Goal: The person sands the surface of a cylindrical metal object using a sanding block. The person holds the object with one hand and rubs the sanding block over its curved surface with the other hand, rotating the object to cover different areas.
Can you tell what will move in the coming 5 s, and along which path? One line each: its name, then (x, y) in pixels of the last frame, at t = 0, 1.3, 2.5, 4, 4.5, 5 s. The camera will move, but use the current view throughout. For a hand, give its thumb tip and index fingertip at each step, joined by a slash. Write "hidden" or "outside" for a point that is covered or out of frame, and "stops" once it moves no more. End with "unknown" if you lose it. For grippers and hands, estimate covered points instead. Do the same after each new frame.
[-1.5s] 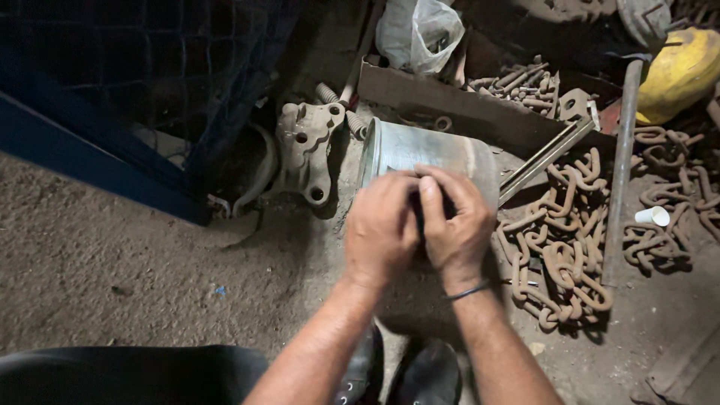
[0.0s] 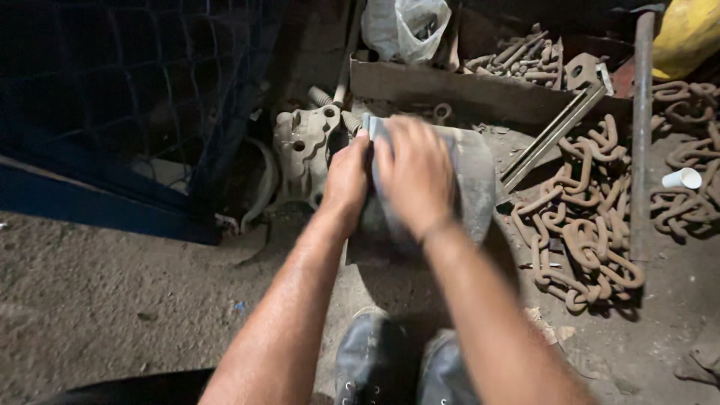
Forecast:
dark sanding block: (414, 166) (422, 145) (449, 145) (451, 161) (469, 185) (469, 215)
left hand: (360, 137)/(379, 148) (362, 128)/(363, 148) (364, 127)/(362, 150) (367, 130)/(365, 152) (365, 130)/(362, 152) (366, 134)/(362, 157)
right hand: (380, 144)/(388, 128) (399, 120)/(406, 116) (419, 132)/(425, 122) (430, 142)/(441, 125) (461, 159)/(472, 138) (477, 192)/(494, 176)

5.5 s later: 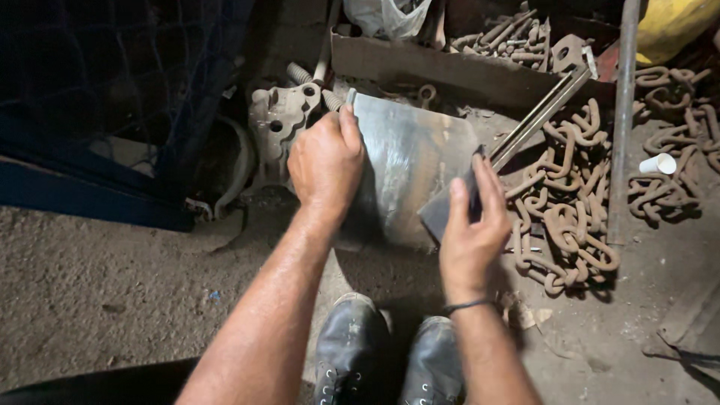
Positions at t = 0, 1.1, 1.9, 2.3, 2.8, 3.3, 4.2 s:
dark sanding block: (454, 202) (469, 181) (462, 165) (448, 207) (430, 170) (427, 148) (426, 157)
left hand: (347, 111)/(342, 137) (354, 108)/(344, 130) (359, 107)/(352, 131) (356, 101)/(348, 127) (349, 109)/(344, 132) (354, 112)/(355, 128) (361, 113)/(370, 132)
right hand: (455, 178)/(472, 156) (426, 154)/(440, 126) (438, 138)/(441, 118) (394, 195)/(418, 150) (388, 161)/(399, 128) (385, 125)/(392, 108) (391, 150)/(400, 119)

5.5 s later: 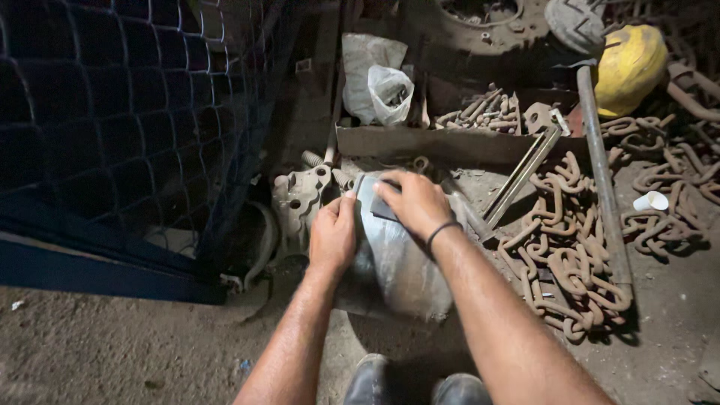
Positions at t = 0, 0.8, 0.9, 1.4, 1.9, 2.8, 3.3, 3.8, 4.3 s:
gray metal cylinder: (398, 250) (399, 247) (400, 246) (402, 239) (401, 250) (388, 243) (388, 240) (394, 262) (391, 251)
dark sanding block: (396, 205) (387, 263) (388, 262) (387, 250) (389, 229) (387, 217) (388, 225) (383, 215) (406, 218)
left hand: (349, 192)/(356, 208) (328, 195)/(346, 218) (329, 194)/(347, 213) (318, 191)/(345, 216) (314, 202)/(340, 230) (343, 190)/(346, 200) (340, 189)/(346, 201) (341, 206)/(345, 220) (342, 180)/(336, 196)
right hand: (378, 188)/(386, 179) (357, 284)/(353, 240) (355, 277)/(354, 244) (352, 254)/(353, 221) (358, 223)/(364, 195) (371, 203)/(377, 183) (366, 217)/(371, 197) (368, 202)/(369, 194) (387, 202)/(388, 189)

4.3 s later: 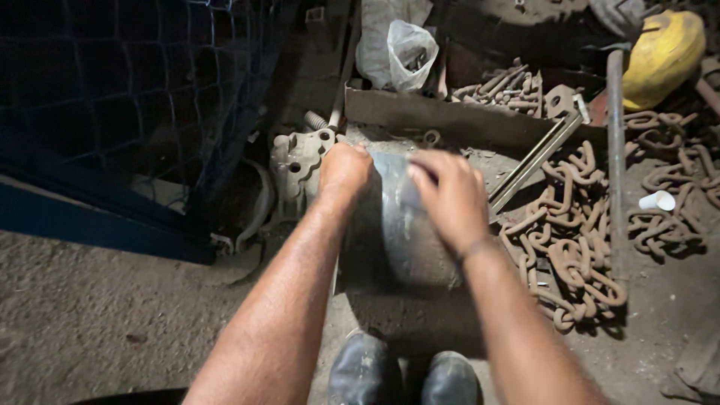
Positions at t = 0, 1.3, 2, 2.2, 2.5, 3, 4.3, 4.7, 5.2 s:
dark sanding block: (430, 189) (397, 189) (418, 221) (414, 207) (394, 192) (400, 190) (409, 181) (404, 187) (416, 210)
right hand: (412, 171)/(414, 158) (380, 171)/(384, 154) (382, 216)/(387, 187) (377, 207)/(384, 180) (373, 175)/(377, 159) (375, 155)/(385, 151) (387, 157)/(391, 148) (379, 161)/(381, 146) (378, 198)/(386, 171)

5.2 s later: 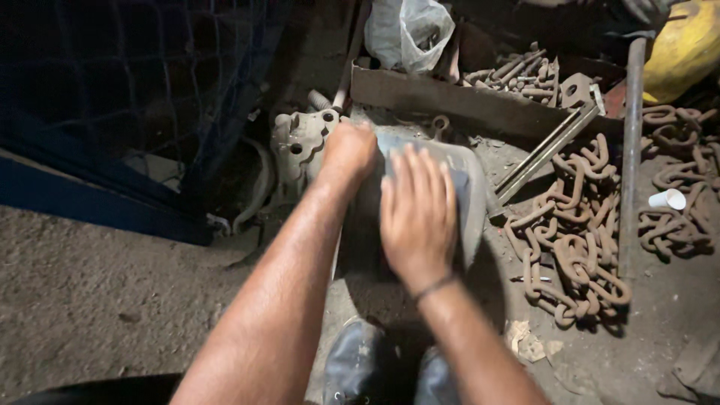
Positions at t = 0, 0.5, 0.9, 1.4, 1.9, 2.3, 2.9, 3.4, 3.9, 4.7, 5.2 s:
dark sanding block: (428, 200) (419, 236) (410, 180) (417, 171) (416, 173) (421, 224) (422, 214) (425, 235) (428, 233) (417, 181) (422, 217)
left hand: (367, 126)/(359, 141) (362, 128)/(353, 143) (363, 125)/(356, 142) (361, 131)/(355, 147) (362, 139)/(357, 154) (363, 130)/(356, 148) (366, 127)/(361, 142) (364, 127)/(356, 142) (366, 134)/(356, 142) (360, 130)/(358, 142) (359, 127)/(348, 131)
right hand: (388, 187)/(397, 159) (376, 227)/(382, 199) (387, 157)/(389, 149) (396, 152)/(401, 145) (394, 151)/(398, 142) (390, 204)/(397, 190) (391, 199)/(397, 181) (390, 217)/(396, 200) (392, 218)/(399, 199) (392, 156)/(399, 141) (377, 217)/(382, 191)

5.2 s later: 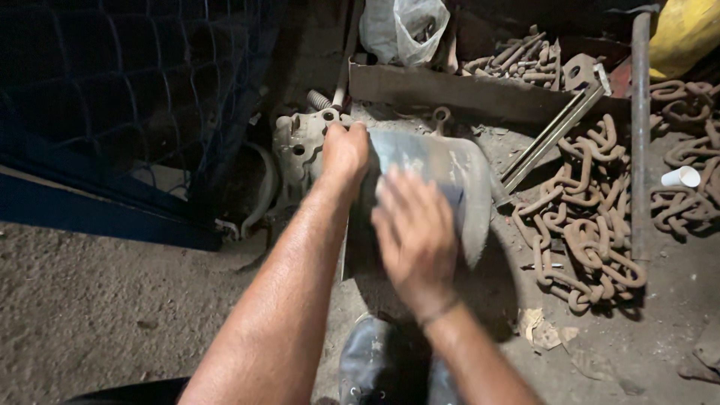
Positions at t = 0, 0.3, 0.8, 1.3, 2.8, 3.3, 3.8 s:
dark sanding block: (423, 211) (408, 177) (388, 186) (391, 175) (401, 223) (401, 219) (402, 185)
left hand: (358, 122)/(347, 126) (355, 128)/(344, 132) (350, 127)/(361, 136) (357, 135)/(355, 135) (353, 133)/(353, 133) (352, 129)/(351, 129) (352, 121)/(346, 123)
right hand: (377, 214)/(382, 187) (379, 158)/(380, 144) (363, 166)/(364, 145) (371, 157)/(375, 141) (369, 238)/(369, 210) (363, 225)/(361, 194) (365, 193)/(369, 166)

